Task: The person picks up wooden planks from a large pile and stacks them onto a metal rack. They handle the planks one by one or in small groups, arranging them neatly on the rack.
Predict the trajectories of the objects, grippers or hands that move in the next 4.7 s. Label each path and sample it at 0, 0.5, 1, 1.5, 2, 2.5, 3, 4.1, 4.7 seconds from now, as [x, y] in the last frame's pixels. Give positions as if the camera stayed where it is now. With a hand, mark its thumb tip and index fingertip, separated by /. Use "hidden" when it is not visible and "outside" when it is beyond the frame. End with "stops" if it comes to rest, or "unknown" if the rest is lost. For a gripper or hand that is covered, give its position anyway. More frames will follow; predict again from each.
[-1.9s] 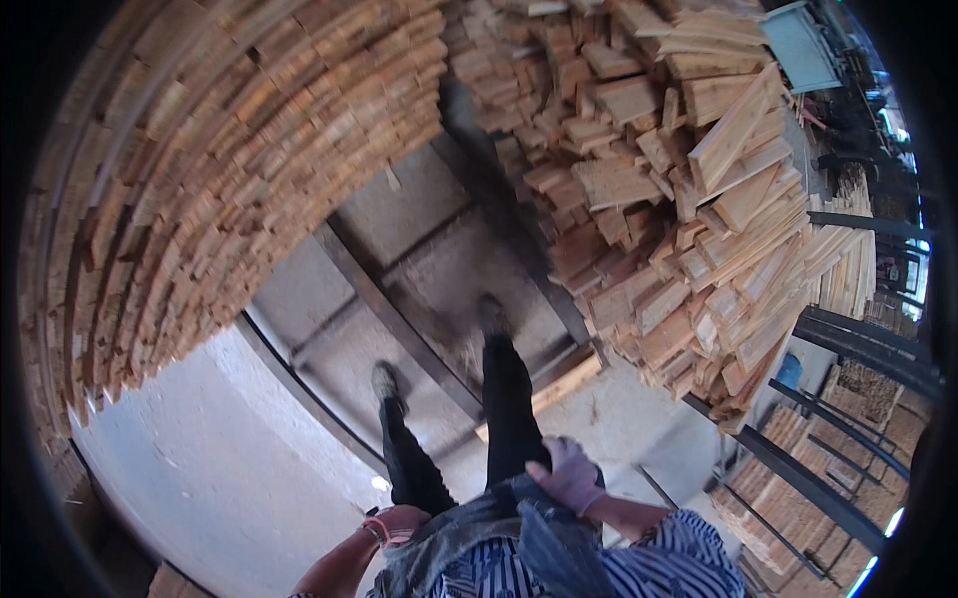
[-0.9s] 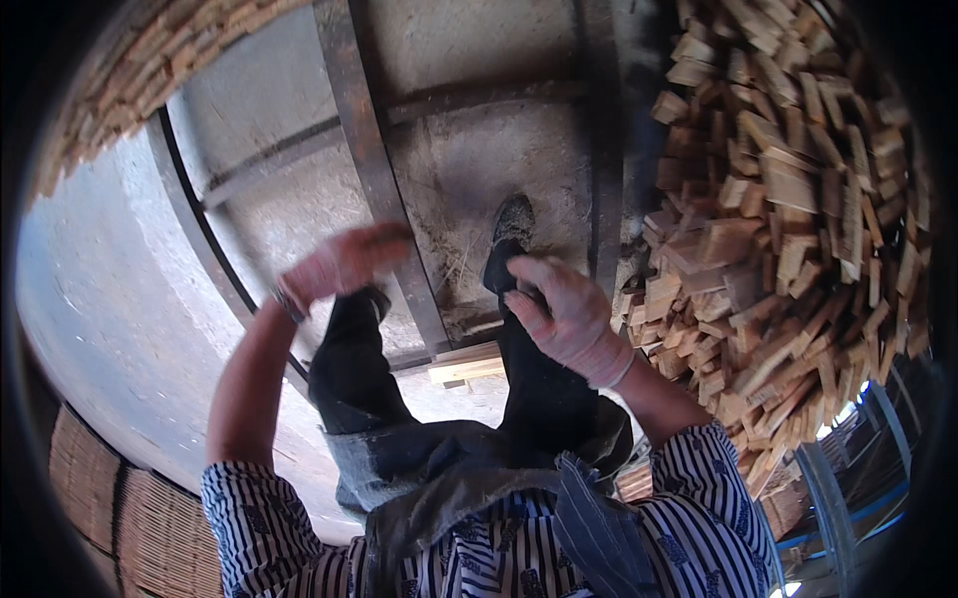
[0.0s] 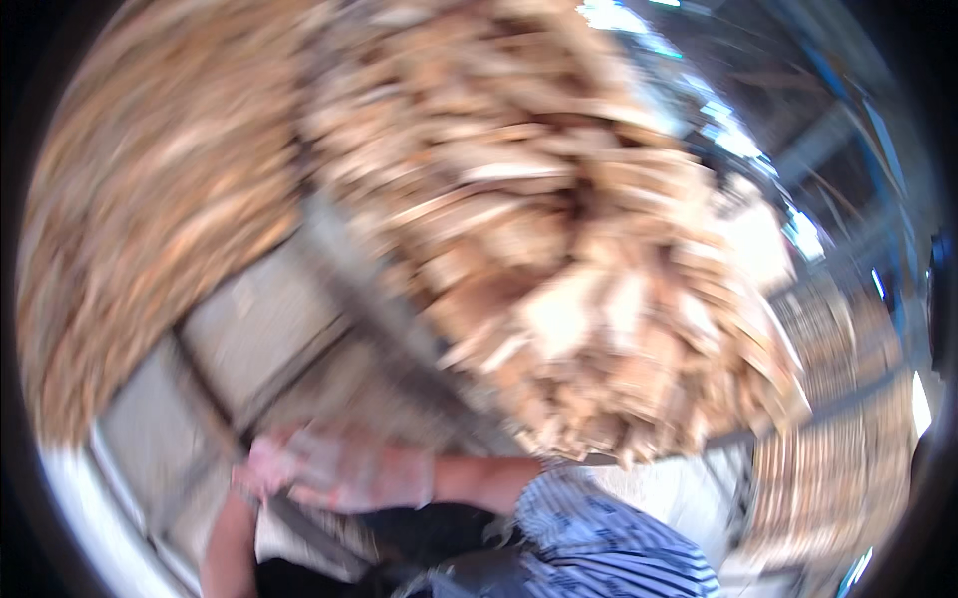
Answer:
small stack of short pale planks: hidden hidden hidden hidden [763, 329] [749, 362] [417, 466] [193, 433] [112, 477]
small stack of short tan planks: hidden hidden hidden hidden [747, 317] [719, 380] [472, 444] [214, 416] [243, 334]
left hand: [308, 462]/[307, 434] [315, 484]/[312, 463] [322, 498]/[305, 477] [329, 466]/[315, 446] [596, 323]/[635, 356] [710, 372]/[676, 350] outside/[289, 484] [267, 476]/[235, 428] [121, 488]/[106, 473]
right hand: [295, 490]/[272, 456] [638, 392]/[666, 339] [663, 303]/[646, 223] [679, 308]/[670, 244] [678, 457]/[705, 382] [740, 381]/[678, 341] [393, 528]/[365, 436] [251, 487]/[221, 442] [260, 353]/[242, 315]

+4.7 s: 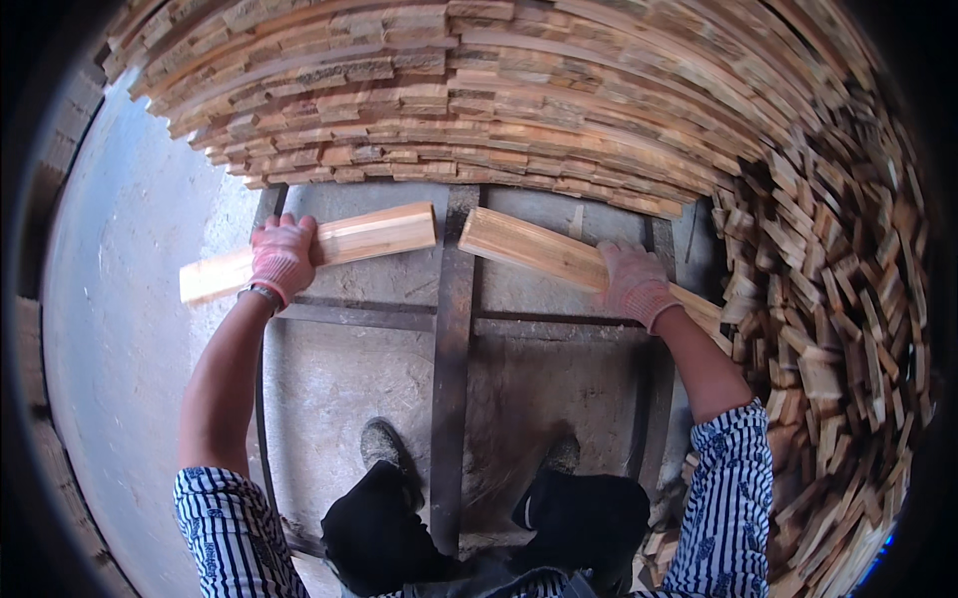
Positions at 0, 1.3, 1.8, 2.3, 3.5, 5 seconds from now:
small stack of short pale planks: [311, 247] [360, 214] [350, 218] stops
small stack of short tan planks: [596, 271] [570, 234] [583, 226] stops
left hand: [309, 261]/[304, 234] [351, 224]/[355, 206] [409, 334]/[415, 290] [564, 478]/[594, 445] [637, 524]/[673, 467] [552, 408]/[551, 359]
right hand: [597, 301]/[606, 252] [579, 239]/[577, 220] [527, 362]/[528, 321] [744, 587]/[800, 571] unknown

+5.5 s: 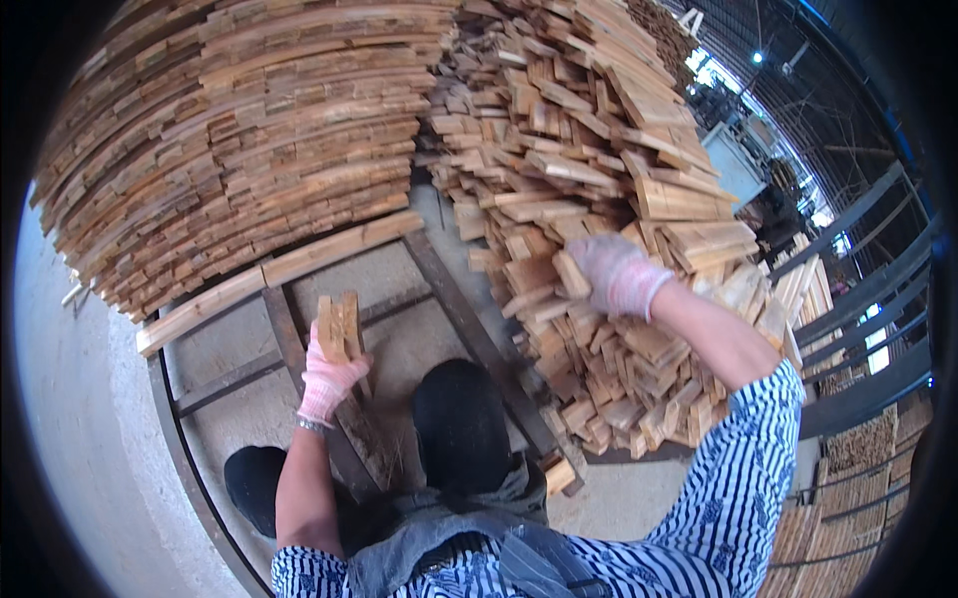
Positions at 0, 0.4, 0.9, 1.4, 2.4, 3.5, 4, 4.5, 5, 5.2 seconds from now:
bundle of short knotty planks: [343, 344] [340, 327] [297, 297] [300, 300] [284, 302] [312, 332] [312, 323] [297, 328] [184, 365] [228, 417]
long wooden plank: [584, 269] [582, 291] [499, 302] [530, 304] [500, 313] [308, 272] [312, 277] [276, 253] [312, 302] [323, 324]
left hand: [370, 354]/[339, 312] [352, 341]/[326, 315] [322, 343]/[293, 319] [327, 345]/[299, 321] [309, 348]/[282, 324] [340, 339]/[314, 318] [344, 325]/[319, 304] [334, 333]/[314, 315] [219, 398]/[181, 360] [243, 443]/[212, 401]
right hand: [586, 297]/[574, 252] [547, 326]/[526, 279] [314, 384]/[312, 360] [514, 325]/[501, 286] [445, 349]/[425, 309] [344, 351]/[345, 303] [343, 371]/[329, 316] [335, 361]/[318, 324] [374, 347]/[368, 305] [380, 347]/[376, 314]

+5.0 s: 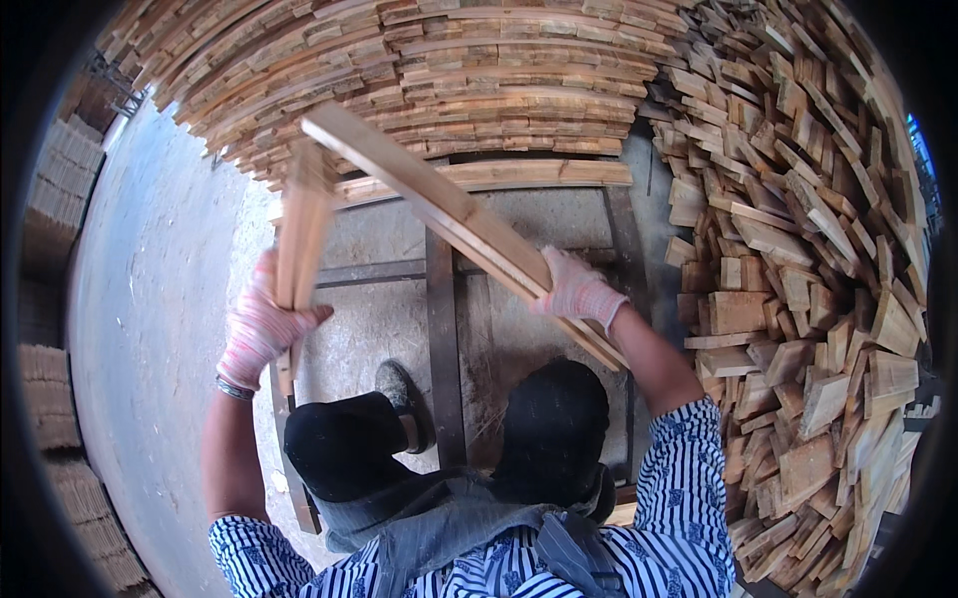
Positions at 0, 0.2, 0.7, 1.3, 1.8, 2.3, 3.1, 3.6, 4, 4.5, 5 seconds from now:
small stack of short tan planks: [536, 173] [536, 173] [536, 173] [527, 181] [509, 226] [566, 333] [553, 337] [548, 343] [548, 343] [548, 343] [553, 331]
bundle of short knotty planks: [296, 269] [334, 319] [390, 299] [393, 297] [315, 317] [342, 325] [350, 328] [357, 335] [356, 336] [346, 323] [296, 344]
long wooden plank: [479, 232] [484, 257] [519, 224] [508, 218] [508, 218] [508, 218] [508, 218] [515, 225] [506, 200] [504, 183] [504, 183]
left hand: [327, 316]/[295, 262] [343, 355]/[325, 303] [397, 334]/[390, 310] [403, 337]/[398, 312] [377, 339]/[374, 325] [378, 357]/[375, 328] [370, 353]/[372, 333] [364, 358]/[361, 337] [363, 363]/[359, 341] [375, 351]/[371, 337] [383, 341]/[383, 333]
right hand: [532, 309]/[542, 257] [537, 306]/[547, 267] [545, 233]/[541, 210] [529, 188]/[523, 166] [540, 252]/[519, 198] [573, 360]/[567, 307] [552, 352]/[537, 317] [542, 222]/[533, 203] [538, 199]/[527, 185] [515, 234]/[514, 191] [567, 348]/[553, 313]

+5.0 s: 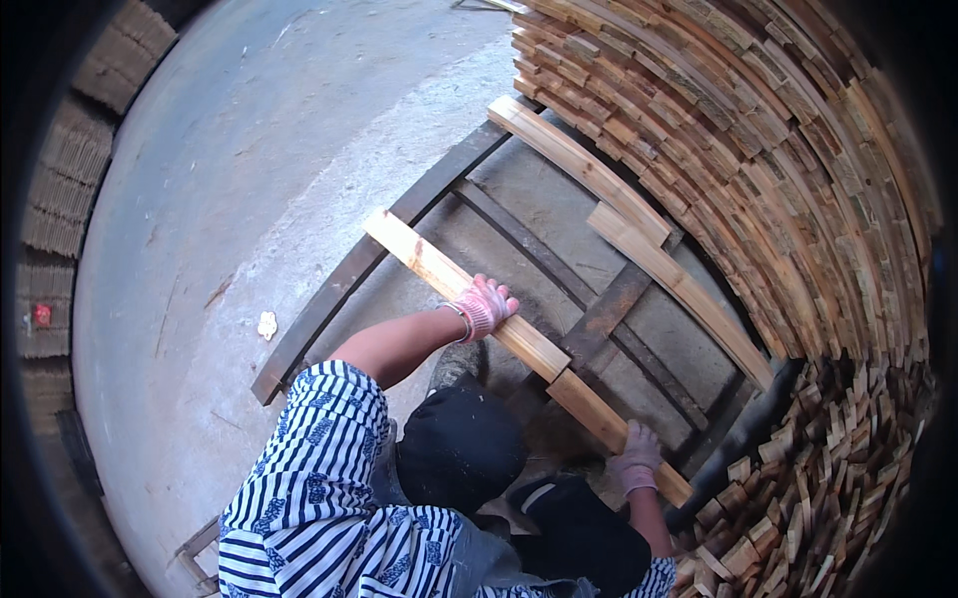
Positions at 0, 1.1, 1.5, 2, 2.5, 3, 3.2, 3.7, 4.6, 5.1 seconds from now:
small stack of short tan planks: [620, 437] [651, 481] stops
bundle of short knotty planks: [469, 295] [471, 430] stops
left hand: [494, 316]/[499, 308] [661, 463]/[697, 425] [740, 535]/[745, 507] [733, 531]/[733, 506] [735, 538]/[766, 509] outside outside outside unknown
right hand: [614, 456]/[632, 424] [706, 560]/[700, 527] [715, 550]/[725, 532] [710, 555]/[717, 537] [661, 597]/[681, 586] unknown

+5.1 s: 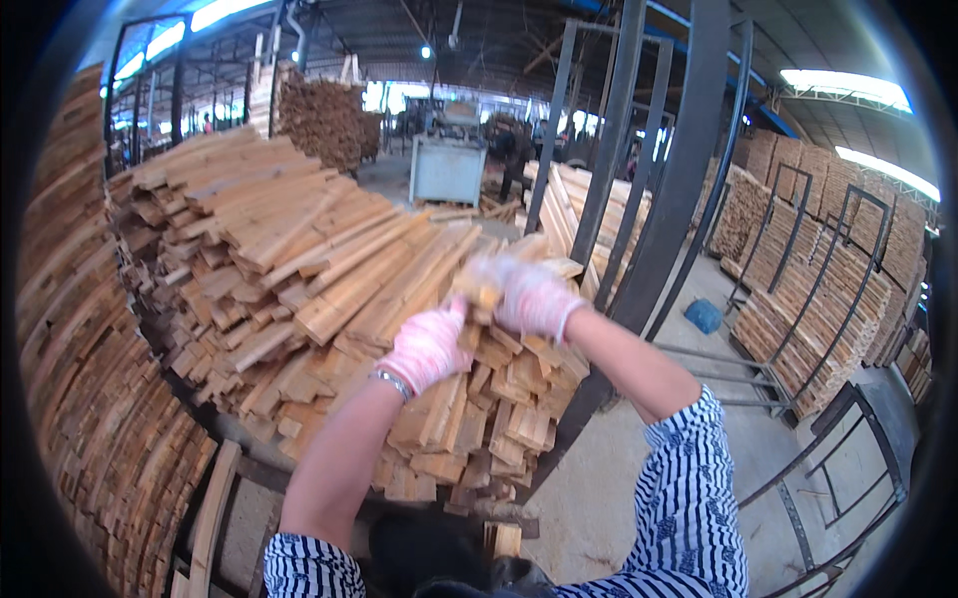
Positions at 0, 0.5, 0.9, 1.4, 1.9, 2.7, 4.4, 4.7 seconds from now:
bundle of wide mixed planks: [486, 277] [421, 405] [417, 410] [417, 410] [436, 422] [259, 522] outside outside
left hand: [466, 357]/[460, 307] [406, 544]/[413, 478] outside [349, 435]/[361, 429] [422, 472]/[371, 432] outside/[239, 588] outside outside
right hand: [481, 311]/[463, 271] [479, 525]/[461, 454] [475, 404]/[437, 406] [447, 411]/[421, 412] [438, 429]/[439, 402] outside/[292, 589] outside outside

